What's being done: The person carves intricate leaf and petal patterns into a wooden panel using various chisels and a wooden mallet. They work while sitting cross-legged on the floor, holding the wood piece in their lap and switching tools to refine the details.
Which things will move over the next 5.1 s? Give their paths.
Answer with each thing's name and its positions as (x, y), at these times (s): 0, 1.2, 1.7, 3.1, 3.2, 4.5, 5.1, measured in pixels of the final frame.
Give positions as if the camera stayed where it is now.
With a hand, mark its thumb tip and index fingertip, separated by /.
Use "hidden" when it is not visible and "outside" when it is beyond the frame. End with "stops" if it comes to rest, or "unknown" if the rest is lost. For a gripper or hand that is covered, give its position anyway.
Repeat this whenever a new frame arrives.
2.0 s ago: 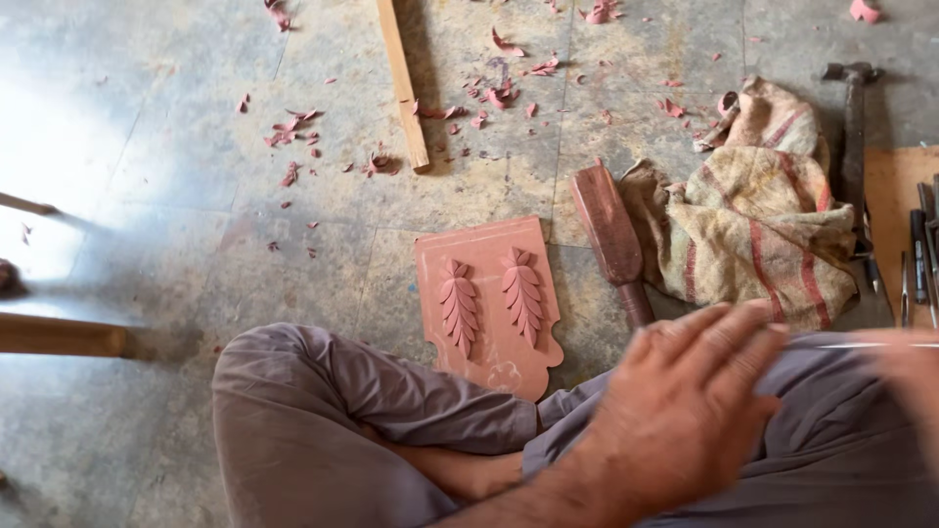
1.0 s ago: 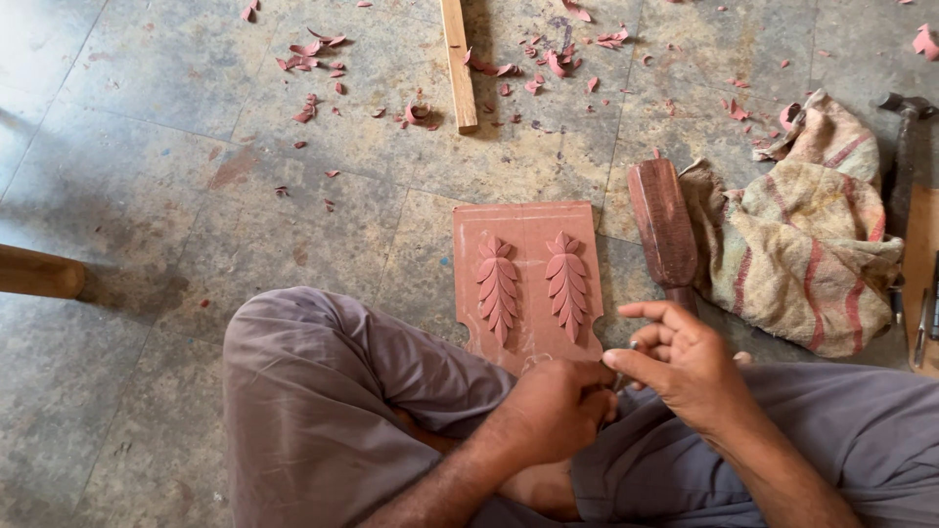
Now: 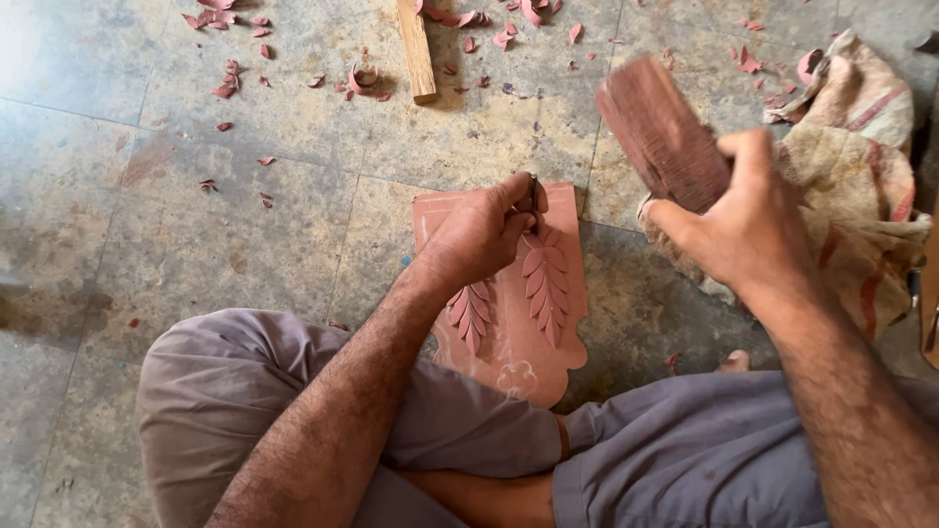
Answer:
thin metal chisel: (534, 202) hidden hidden (550, 198) (553, 201) (577, 204) (513, 200)
dark wooden mallet: (678, 154) (645, 199) (650, 195) (670, 199) (664, 193) (673, 183) (664, 197)
left hand: (526, 217)/(534, 212) (537, 232)/(540, 227) (551, 232)/(555, 222) (560, 207)/(559, 203) (560, 209)/(559, 204) (576, 216)/(577, 208) (568, 227)/(570, 214)
right hand: (662, 215)/(719, 169) (644, 225)/(644, 155) (646, 220)/(655, 147) (664, 226)/(712, 171) (660, 224)/(705, 168) (668, 215)/(710, 154) (667, 223)/(695, 156)

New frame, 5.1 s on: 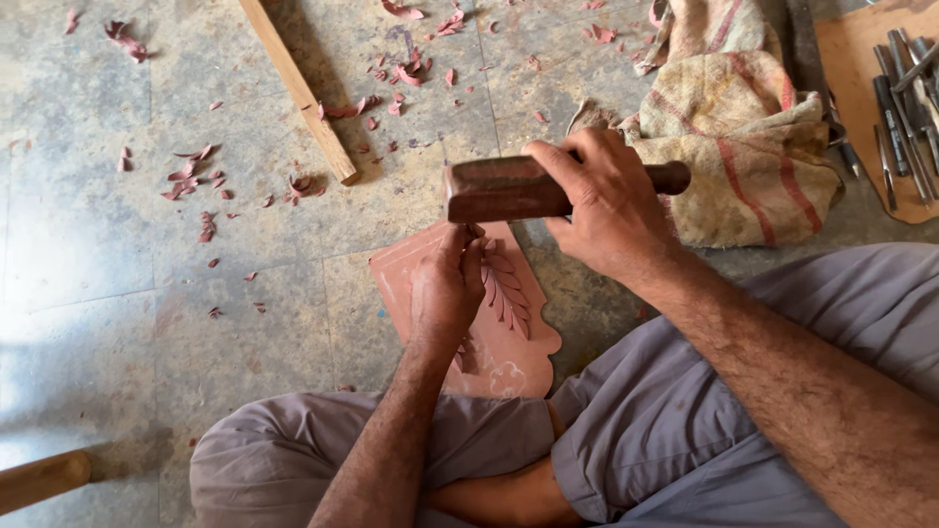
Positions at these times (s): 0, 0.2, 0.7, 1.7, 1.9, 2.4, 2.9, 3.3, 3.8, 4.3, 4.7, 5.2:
thin metal chisel: (417, 239) (400, 244) (348, 260) (381, 258) (385, 258) (377, 259) (390, 261) (397, 261) (395, 258) (394, 256) (394, 260) (395, 264)
dark wooden mallet: (543, 188) (551, 188) (546, 185) (460, 208) (427, 209) (415, 199) (440, 207) (439, 213) (457, 212) (457, 205) (453, 213) (443, 213)
left hand: (477, 243)/(476, 231) (479, 241)/(477, 232) (362, 262)/(363, 260) (383, 268)/(387, 265) (386, 268)/(389, 264) (391, 263)/(393, 263) (399, 267)/(401, 265) (408, 270)/(408, 265) (400, 262)/(399, 255) (407, 258)/(399, 256) (409, 263)/(401, 256) (408, 264)/(407, 259)
right hand: (550, 209)/(532, 149) (555, 210)/(532, 153) (545, 231)/(559, 176) (468, 238)/(451, 170) (440, 232)/(412, 168) (431, 229)/(396, 166) (452, 228)/(406, 177) (453, 239)/(409, 185) (463, 241)/(429, 184) (461, 244)/(432, 175) (460, 239)/(424, 184) (452, 235)/(415, 187)

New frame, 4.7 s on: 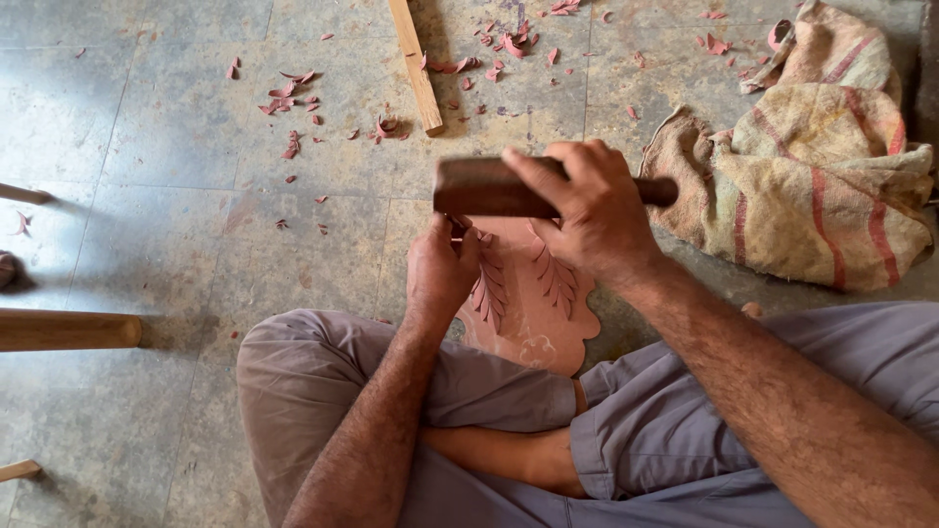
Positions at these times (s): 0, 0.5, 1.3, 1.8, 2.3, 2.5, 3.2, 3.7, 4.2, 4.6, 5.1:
thin metal chisel: (458, 226) (457, 230) (420, 213) (395, 202) (431, 257) (442, 252) (463, 257) (456, 254) (458, 260) (459, 262) hidden
dark wooden mallet: (531, 188) (524, 186) (540, 184) (576, 167) (591, 140) (590, 134) (610, 179) (512, 197) (523, 193) (530, 193) (526, 217)
pink carved wooden panel: (521, 285) (521, 285) (521, 285) (521, 285) (524, 265) (536, 264) (536, 277) stops
left hand: (471, 232)/(465, 224) (470, 233)/(469, 228) (484, 225)/(483, 219) (420, 209)/(422, 205) (446, 256)/(442, 254) (452, 249)/(451, 248) (467, 255)/(467, 245) (474, 257)/(469, 252) stops
right hand: (530, 216)/(511, 153) (525, 211)/(503, 152) (528, 211)/(507, 153) (566, 201)/(578, 134) (578, 189)/(597, 119) (580, 184)/(600, 112) (616, 210)/(620, 140) (521, 220)/(509, 154) (535, 215)/(509, 152) (538, 217)/(518, 148) (518, 224)/(488, 185)

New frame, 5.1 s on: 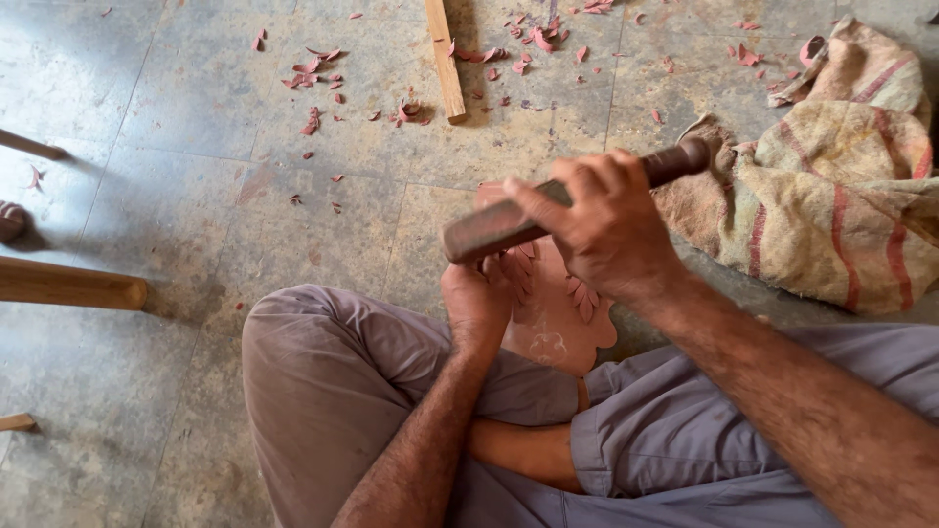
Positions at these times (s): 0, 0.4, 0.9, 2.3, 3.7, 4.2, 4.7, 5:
thin metal chisel: hidden hidden hidden (332, 177) (446, 216) hidden hidden hidden
dark wooden mallet: (555, 208) (552, 210) (553, 209) (662, 140) (702, 140) stops
pink carved wooden panel: (549, 282) (549, 282) (549, 282) (549, 282) (549, 282) (560, 242) (573, 243) (580, 254)
left hand: (490, 253)/(492, 248) (493, 253)/(494, 242) (498, 252)/(496, 244) (343, 173)/(338, 165) (453, 211)/(454, 239) (482, 236)/(470, 259) (570, 316)/(548, 313) (595, 339)/(580, 335)
right hand: (543, 216)/(519, 175) (540, 228)/(522, 175) (552, 223)/(520, 180) (627, 175)/(664, 140) (628, 227)/(665, 208) (602, 303)/(644, 261) (619, 327)/(652, 274) (624, 332)/(647, 300)

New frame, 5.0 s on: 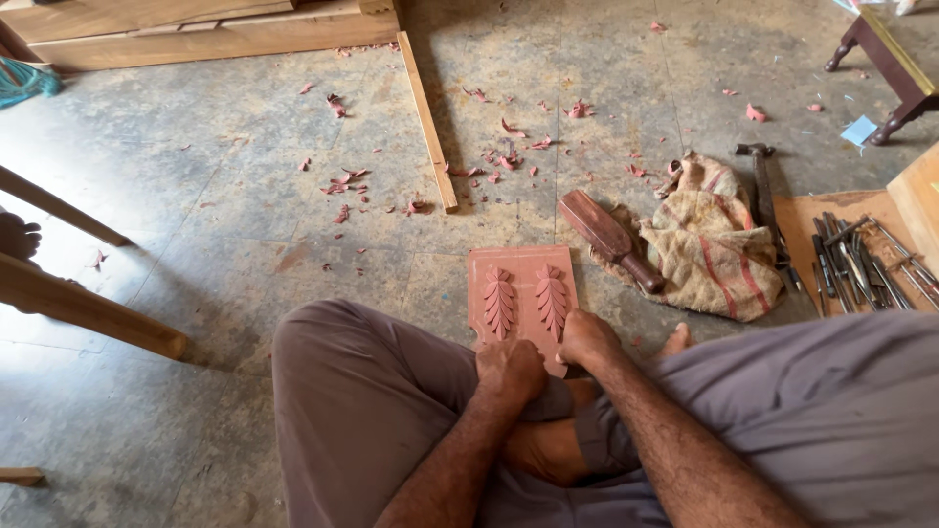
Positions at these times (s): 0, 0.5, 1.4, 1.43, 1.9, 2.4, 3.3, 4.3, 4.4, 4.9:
thin metal chisel: hidden hidden (430, 280) (426, 277) (450, 289) (463, 293) (400, 236) (422, 246) (421, 246) (457, 264)
pink carved wooden panel: (525, 307) (526, 311) (502, 293) stops
left hand: (541, 362)/(530, 364) (567, 386)/(557, 385) (439, 283)/(437, 304) (431, 275)/(427, 303) (457, 284)/(452, 312) (469, 291)/(463, 316) (410, 233)/(418, 266) (430, 242)/(436, 270) (431, 244)/(436, 270) (470, 272)/(455, 267)
right hand: (561, 360)/(575, 337) (570, 320)/(579, 313) (538, 273)/(557, 262) (536, 273)/(555, 262) (529, 283)/(551, 267) (531, 293)/(552, 273) (544, 278)/(556, 267) (537, 270)/(542, 263) (539, 274)/(543, 267) (546, 278)/(549, 270)

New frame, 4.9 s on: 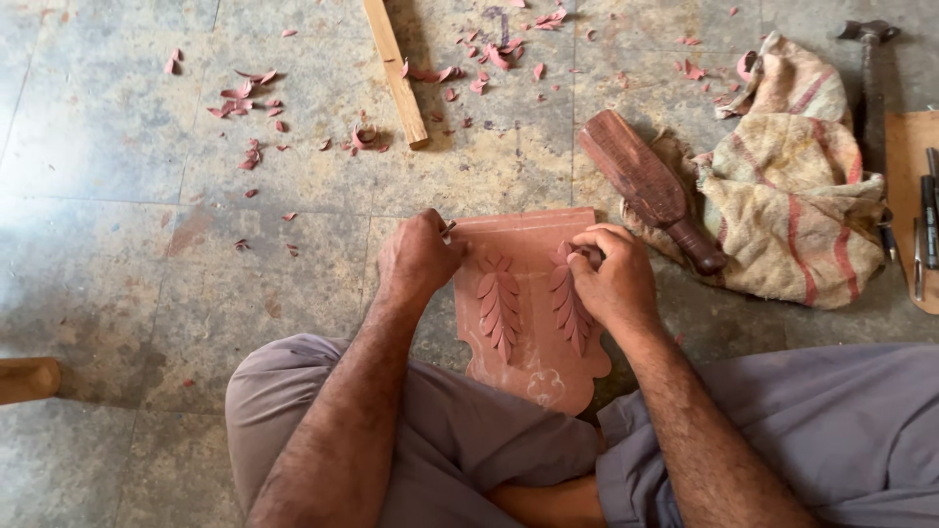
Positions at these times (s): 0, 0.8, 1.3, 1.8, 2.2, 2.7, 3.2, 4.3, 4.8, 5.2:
thin metal chisel: (445, 230) (448, 225) (437, 218) (432, 190) (426, 204) (422, 213) (423, 213) (431, 211) (425, 214) (465, 234)
left hand: (463, 244)/(441, 233) (460, 254)/(453, 216) (459, 237)/(440, 206) (456, 203)/(437, 190) (451, 215)/(432, 206) (448, 222)/(427, 216) (451, 223)/(428, 215) (454, 223)/(432, 214) (442, 219)/(426, 218) (467, 244)/(470, 244)
right hand: (576, 258)/(579, 243) (604, 240)/(601, 223) (593, 280)/(582, 248) (581, 257)/(571, 235) (597, 251)/(594, 224) (616, 249)/(615, 231) (734, 203)/(735, 180) (788, 188)/(788, 170) (781, 187)/(781, 172) (629, 248)/(630, 236)

